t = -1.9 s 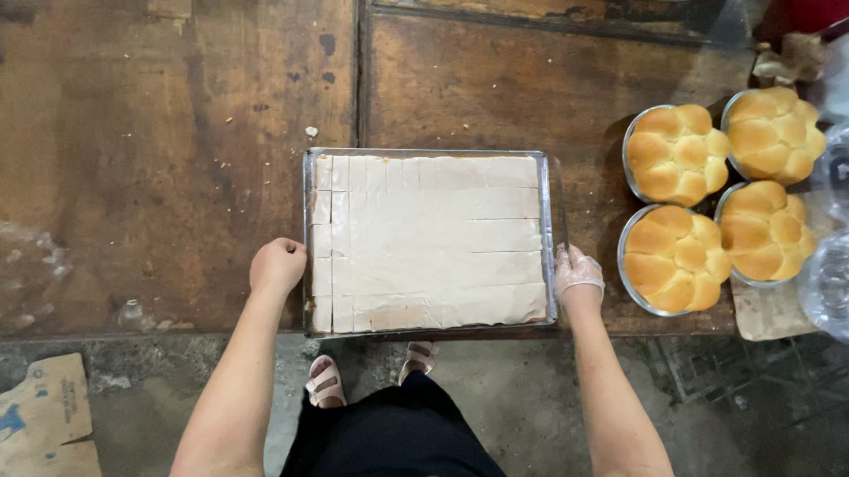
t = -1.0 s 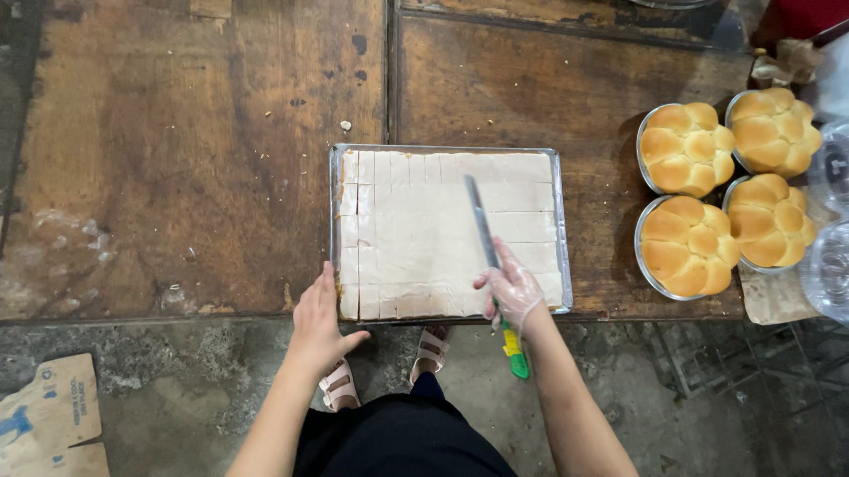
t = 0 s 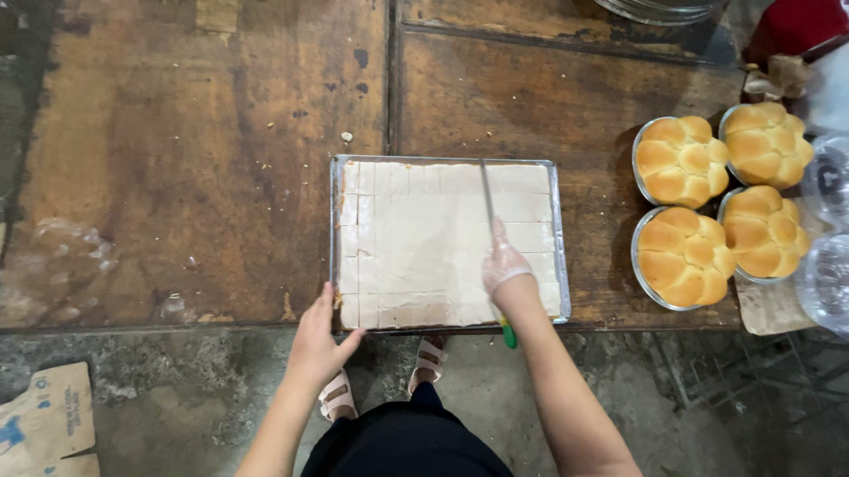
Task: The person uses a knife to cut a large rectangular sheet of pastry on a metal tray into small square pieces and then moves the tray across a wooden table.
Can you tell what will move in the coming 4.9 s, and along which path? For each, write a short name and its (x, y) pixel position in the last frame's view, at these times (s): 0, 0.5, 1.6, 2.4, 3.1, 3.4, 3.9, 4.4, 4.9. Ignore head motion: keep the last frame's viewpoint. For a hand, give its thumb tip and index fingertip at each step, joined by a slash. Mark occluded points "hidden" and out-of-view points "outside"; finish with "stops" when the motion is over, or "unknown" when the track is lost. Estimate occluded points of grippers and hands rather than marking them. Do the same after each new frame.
long knife with green and yellow handle: (496, 241) (485, 237) (486, 231) (488, 219) (489, 239) (492, 262) (494, 305) (496, 320) (498, 338)
left hand: (361, 333)/(325, 282) (414, 365)/(415, 348) (466, 351)/(482, 334) (469, 348)/(485, 331) (472, 344)/(487, 330) (472, 342)/(486, 331) (471, 345)/(485, 333) (468, 346)/(483, 334) (467, 343)/(478, 338)
right hand: (495, 256)/(499, 215) (480, 255)/(489, 214) (482, 252)/(494, 207) (490, 232)/(490, 194) (492, 254)/(493, 213) (494, 276)/(492, 236) (492, 324)/(496, 278) (491, 334)/(498, 295) (496, 362)/(500, 317)

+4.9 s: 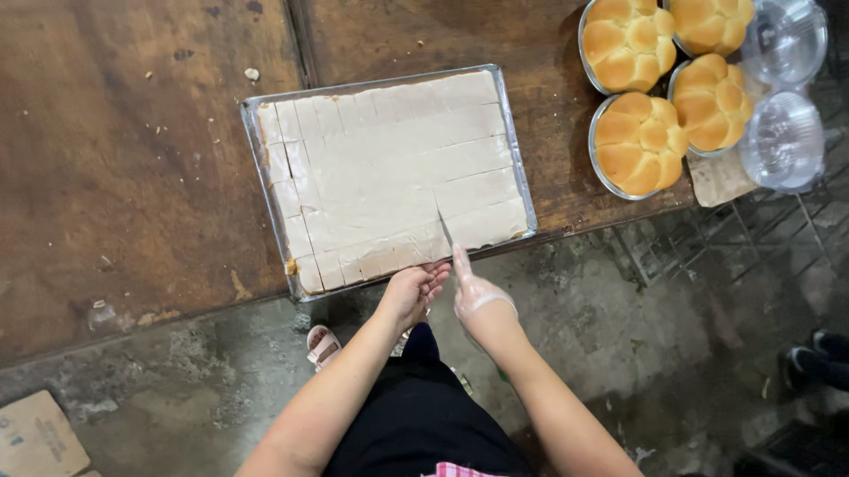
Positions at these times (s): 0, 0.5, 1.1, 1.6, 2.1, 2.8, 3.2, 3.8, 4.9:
long knife with green and yellow handle: (460, 266) (467, 279) (467, 297) (478, 328) (571, 274) (482, 163) (480, 151) (477, 153) (453, 153)
left hand: (429, 275)/(439, 268) (431, 277)/(444, 267) (431, 279)/(443, 267) (431, 278)/(444, 265) (427, 286)/(441, 272) (441, 280)/(453, 263) stops
right hand: (461, 290)/(460, 245) (467, 303)/(467, 259) (464, 324)/(463, 277) (476, 353)/(475, 305) (564, 293)/(574, 255) (481, 189)/(485, 141) (475, 172)/(480, 124) (475, 175)/(480, 124) (454, 175)/(454, 122)

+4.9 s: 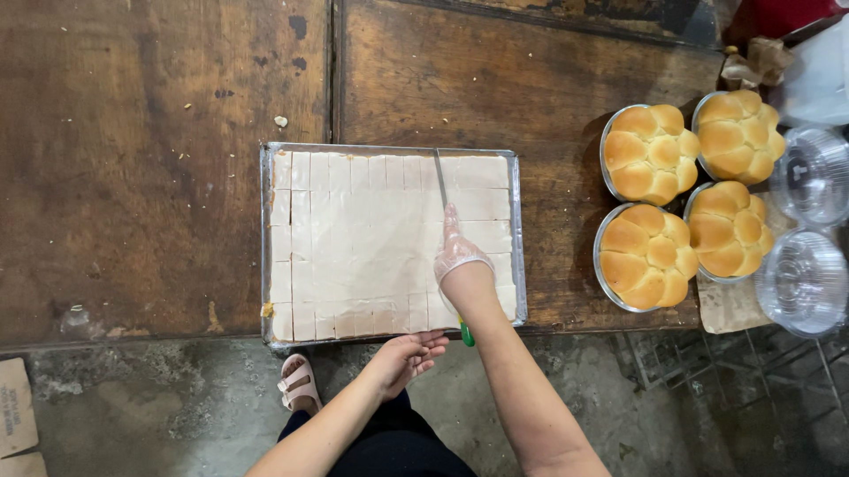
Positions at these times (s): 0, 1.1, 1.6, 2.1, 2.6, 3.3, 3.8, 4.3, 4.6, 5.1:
long knife with green and yellow handle: (450, 232) (448, 225) (446, 231) (451, 254) (448, 296) (451, 349) (450, 353) (458, 377) stops
right hand: (447, 253)/(456, 203) (444, 238)/(451, 194) (446, 248)/(450, 203) (449, 268)/(450, 224) (448, 318)/(450, 265) (445, 368)/(452, 322) (443, 369)/(451, 327) (451, 391)/(459, 347) stops

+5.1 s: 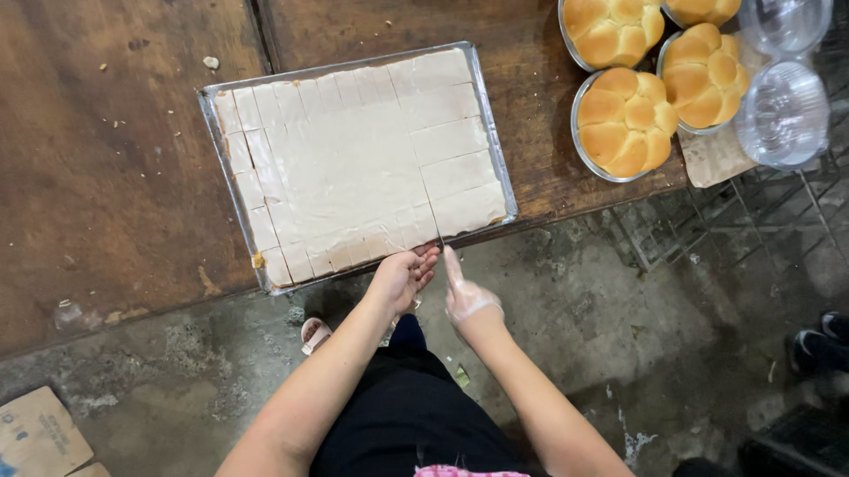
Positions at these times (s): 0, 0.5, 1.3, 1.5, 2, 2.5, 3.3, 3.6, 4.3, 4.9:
long knife with green and yellow handle: (455, 273) (452, 277) (476, 206) (438, 149) (432, 129) (433, 125) (428, 123) (435, 140) (455, 217) (461, 246)
right hand: (451, 294)/(452, 251) (445, 294)/(445, 249) (480, 228)/(478, 187) (449, 178)/(442, 156) (431, 150)/(431, 99) (435, 140)/(431, 97) (435, 139)/(427, 97) (438, 148)/(428, 108) (452, 239)/(450, 192) (458, 260)/(456, 218)

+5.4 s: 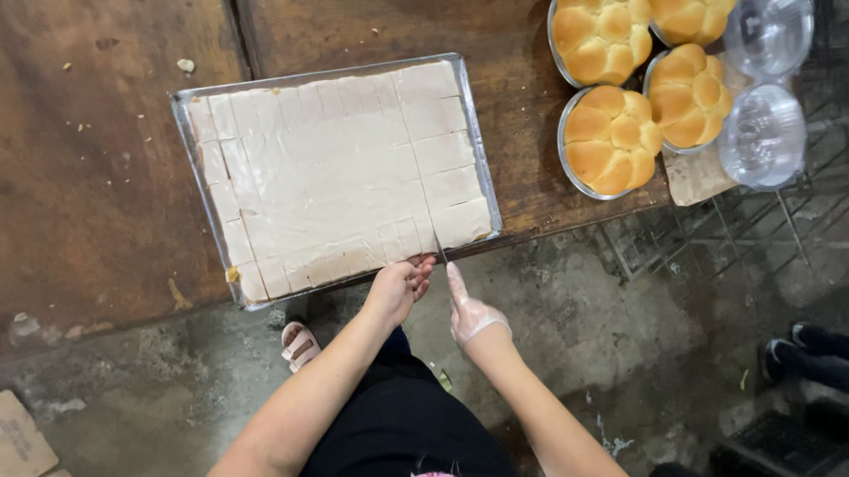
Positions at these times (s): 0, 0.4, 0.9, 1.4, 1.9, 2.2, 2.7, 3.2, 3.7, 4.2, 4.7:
long knife with green and yellow handle: (459, 289) (450, 282) (475, 329) (515, 263) (520, 246) (467, 171) (434, 136) (433, 127) (443, 128) (441, 131) (448, 178)
left hand: (417, 269)/(429, 255) (416, 268)/(428, 252) (423, 262)/(434, 249) (416, 267)/(430, 258) (422, 271)/(434, 255) (424, 261)/(438, 256) (425, 257)/(442, 249) (428, 257)/(443, 244) (432, 254)/(445, 241) stops
right hand: (454, 306)/(454, 261) (447, 307)/(447, 259) (479, 356)/(477, 308) (508, 279)/(521, 242) (511, 264)/(518, 222) (470, 195)/(467, 165) (431, 159)/(425, 107) (439, 143)/(431, 95) (443, 138)/(434, 96) (442, 138)/(431, 97) (451, 190)/(438, 143)

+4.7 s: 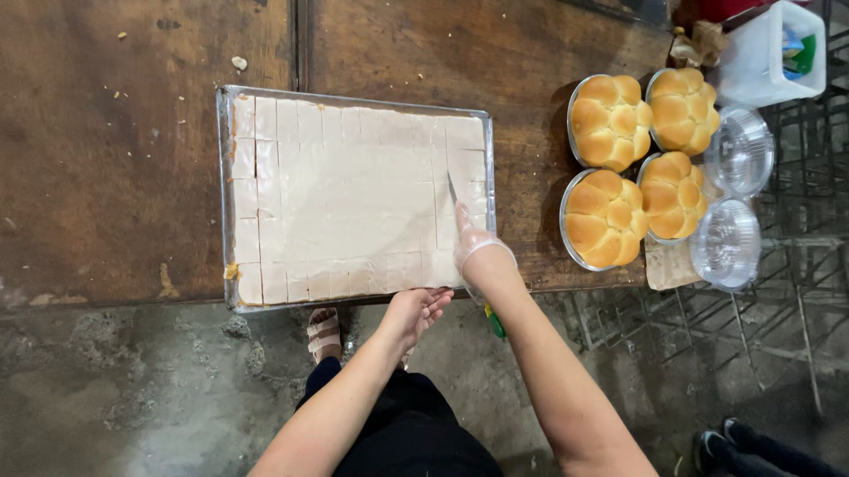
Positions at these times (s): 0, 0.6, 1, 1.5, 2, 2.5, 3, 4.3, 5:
long knife with green and yellow handle: (467, 233) (468, 293) (467, 302) (463, 306) (465, 325) (459, 323) (465, 359) (468, 191) (497, 177)
metal tray with pale pastry sheet: (358, 200) (358, 200) (358, 200) (358, 200) (358, 200) (358, 200) (358, 200) (334, 194) (345, 197)
left hand: (429, 295)/(446, 289) (428, 297)/(444, 290) (425, 299)/(442, 292) (424, 299)/(440, 290) (424, 299)/(439, 290) (416, 299)/(428, 291) (415, 300)/(427, 292) (413, 297)/(423, 290) (268, 333)/(279, 329)
right hand: (468, 245)/(463, 200) (460, 307)/(464, 267) (460, 316)/(465, 275) (459, 324)/(464, 285) (460, 349)/(464, 306) (452, 330)/(458, 295) (461, 379)/(466, 335) (459, 169)/(456, 168) (485, 177)/(486, 164)

